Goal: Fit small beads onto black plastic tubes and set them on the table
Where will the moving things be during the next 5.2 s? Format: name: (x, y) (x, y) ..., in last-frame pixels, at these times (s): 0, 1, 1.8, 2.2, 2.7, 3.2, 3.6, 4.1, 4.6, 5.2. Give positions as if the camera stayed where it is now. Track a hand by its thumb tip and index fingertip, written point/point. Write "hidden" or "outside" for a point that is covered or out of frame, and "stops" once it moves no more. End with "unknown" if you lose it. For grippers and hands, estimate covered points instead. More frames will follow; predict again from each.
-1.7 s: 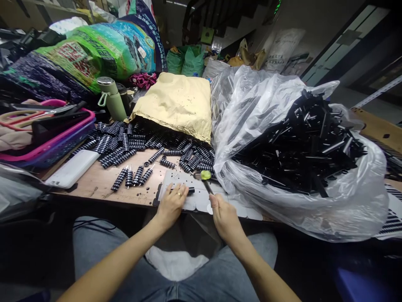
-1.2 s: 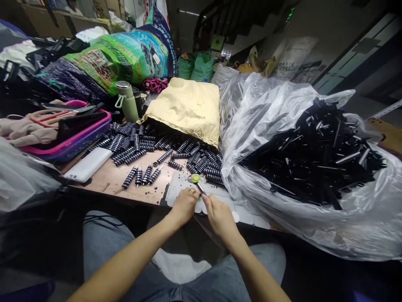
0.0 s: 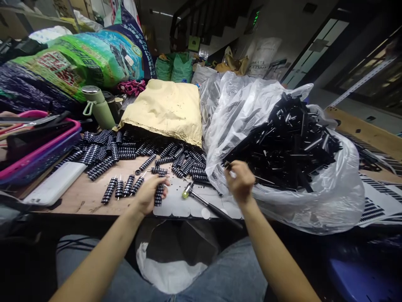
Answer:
small mallet with yellow-green head: (210, 207) (210, 207) (210, 207) (218, 204) (185, 216) (182, 212) (199, 199) (211, 209) stops
black and silver beaded rollers: (160, 193) (172, 204) (171, 197) (180, 199) (185, 206) (190, 213) (194, 220) hidden hidden hidden
black plastic holder: (229, 169) (178, 202) (176, 193) (185, 197) hidden hidden hidden hidden hidden hidden
black and silver beaded rollers: hidden hidden hidden hidden hidden hidden hidden hidden (169, 168) (170, 186)
black plastic holder: hidden hidden hidden hidden hidden hidden hidden hidden (208, 168) (187, 207)
left hand: (168, 177)/(169, 178) (176, 184)/(180, 186) (167, 205)/(173, 193) (175, 203)/(184, 196) (190, 212)/(190, 195) (191, 207)/(191, 189) (191, 202)/(190, 196) (158, 161)/(155, 161) (179, 166)/(176, 170) (178, 184)/(178, 183)
right hand: (224, 169)/(223, 172) (173, 229)/(179, 181) (183, 207)/(187, 187) (214, 205)/(213, 213) (183, 211)/(186, 219) (181, 207)/(185, 211) (199, 196)/(204, 203) (234, 155)/(233, 157) (209, 181)/(203, 177) (180, 229)/(185, 188)

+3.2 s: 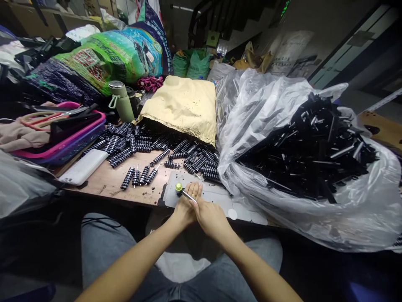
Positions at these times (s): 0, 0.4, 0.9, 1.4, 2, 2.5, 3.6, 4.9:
small mallet with yellow-green head: (196, 204) (213, 194) (226, 204) (226, 204) (226, 204) (226, 204) (226, 204) (223, 196)
black and silver beaded rollers: hidden hidden hidden (184, 162) (184, 180) (180, 190) (185, 199) (189, 189)
black plastic holder: hidden hidden hidden (222, 166) (199, 201) (210, 202) (191, 198) (193, 188)
left hand: (201, 202)/(203, 185) (202, 197)/(201, 191) (173, 154)/(169, 154) (194, 161)/(190, 164) (191, 178)/(191, 178) (184, 193)/(182, 188) (191, 181)/(194, 185) (182, 191)/(193, 185)
right hand: (193, 200)/(195, 204) (211, 193)/(215, 200) (251, 156)/(249, 158) (222, 179)/(216, 174) (190, 220)/(198, 183) (206, 216)/(212, 186) (184, 223)/(194, 179) (221, 197)/(222, 201)

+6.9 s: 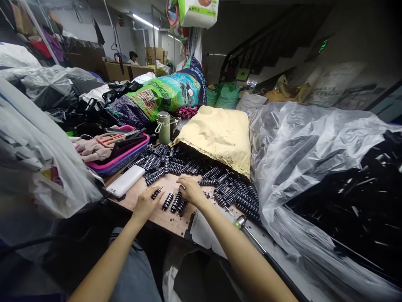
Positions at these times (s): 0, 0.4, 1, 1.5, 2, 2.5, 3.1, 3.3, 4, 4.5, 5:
beaded roller on a pin: (156, 194) (213, 226) hidden hidden hidden hidden hidden hidden hidden hidden hidden
beaded roller on a pin: (168, 201) (168, 201) (168, 201) (168, 201) (168, 201) (168, 201) (168, 201) (168, 201) (160, 196) stops
beaded roller on a pin: (177, 201) (177, 201) (177, 201) (177, 201) (177, 201) (172, 187) (191, 202) (190, 203) hidden hidden hidden
black and silver beaded rollers: hidden hidden hidden hidden hidden hidden hidden hidden hidden (187, 197) (206, 206)
left hand: (162, 192)/(162, 188) (196, 224)/(197, 227) (220, 210)/(222, 213) (239, 262)/(231, 238) (219, 227)/(212, 219) (174, 194)/(177, 189) (194, 202)/(194, 194) (192, 203)/(192, 197) (174, 197)/(174, 201) (189, 199)/(191, 192) (208, 210)/(212, 200)
right hand: (179, 185)/(175, 183) (213, 230)/(203, 222) (227, 207)/(221, 204) (199, 188)/(199, 187) (190, 178)/(189, 179) (191, 177)/(188, 177) (195, 199)/(195, 195) (194, 201)/(192, 198) (183, 191)/(180, 181) (192, 197)/(188, 193) (211, 208)/(206, 202)

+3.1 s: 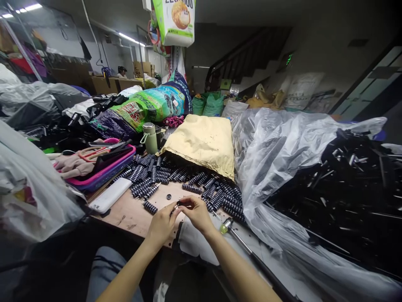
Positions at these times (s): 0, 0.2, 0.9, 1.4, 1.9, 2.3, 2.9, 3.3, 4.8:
black and silver beaded rollers: hidden hidden hidden (173, 206) (192, 212) (201, 213) (196, 216) (194, 206) (204, 233)
black plastic holder: hidden hidden hidden hidden hidden hidden hidden (288, 208) (220, 230)
left hand: (179, 209)/(180, 202) (177, 211)/(179, 205) (160, 207)/(161, 211) (175, 207)/(177, 200) (193, 216)/(197, 206) (203, 215)/(204, 205) (201, 217)/(199, 208) (201, 204)/(197, 200) (211, 233)/(211, 222)
right hand: (181, 206)/(180, 202) (180, 209)/(178, 205) (170, 200)/(167, 190) (178, 205)/(175, 201) (197, 214)/(192, 209) (209, 223)/(201, 208) (274, 204)/(273, 203) (305, 221)/(299, 213) (222, 221)/(207, 219)

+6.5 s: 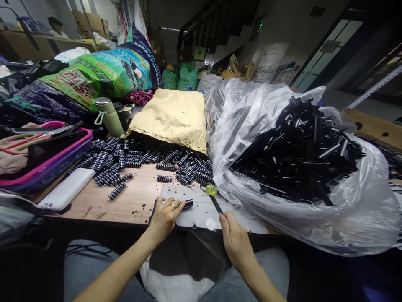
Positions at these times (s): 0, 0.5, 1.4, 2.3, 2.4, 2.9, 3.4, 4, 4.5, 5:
small mallet with yellow-green head: (221, 214) (193, 224) (225, 206) stops
beaded roller on a pin: (117, 191) (117, 191) (117, 191) (125, 191) (125, 192) (129, 194) (127, 192) (127, 192) hidden hidden
black and silver beaded rollers: (183, 206) (171, 210) hidden hidden hidden hidden hidden hidden hidden hidden
black plastic holder: (187, 203) (171, 207) hidden hidden hidden hidden hidden hidden hidden hidden
left hand: (174, 209)/(185, 202) (192, 222)/(193, 201) (151, 208)/(149, 193) (130, 190)/(130, 183) (131, 189)/(128, 183) (129, 185)/(127, 177) (130, 175)/(135, 175) (160, 189)/(164, 182) (128, 181)/(133, 175) (147, 183)/(152, 173)
right hand: (218, 218)/(218, 225) (190, 225)/(187, 234) (201, 205)/(201, 206) (204, 205)/(208, 192) (206, 204)/(209, 194) (211, 205)/(214, 194) unknown

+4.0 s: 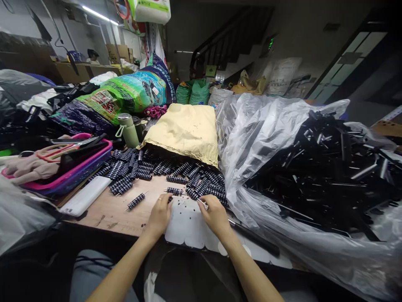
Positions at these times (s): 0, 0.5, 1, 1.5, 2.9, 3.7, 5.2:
black and silver beaded rollers: hidden hidden hidden hidden hidden (170, 202) (182, 214)
black plastic holder: hidden hidden hidden hidden hidden (210, 210) (191, 230)
left hand: (169, 202)/(173, 196) (139, 191)/(144, 185) (157, 195)/(162, 184) (143, 197)/(146, 189) (152, 189)/(153, 186) (178, 189)/(176, 188) (192, 213)/(189, 214)
right hand: (200, 203)/(199, 202) (170, 190)/(168, 193) (165, 173)/(167, 169) (163, 184)/(161, 186) (165, 172)/(170, 172) (205, 205)/(203, 203) (191, 252)/(188, 205)

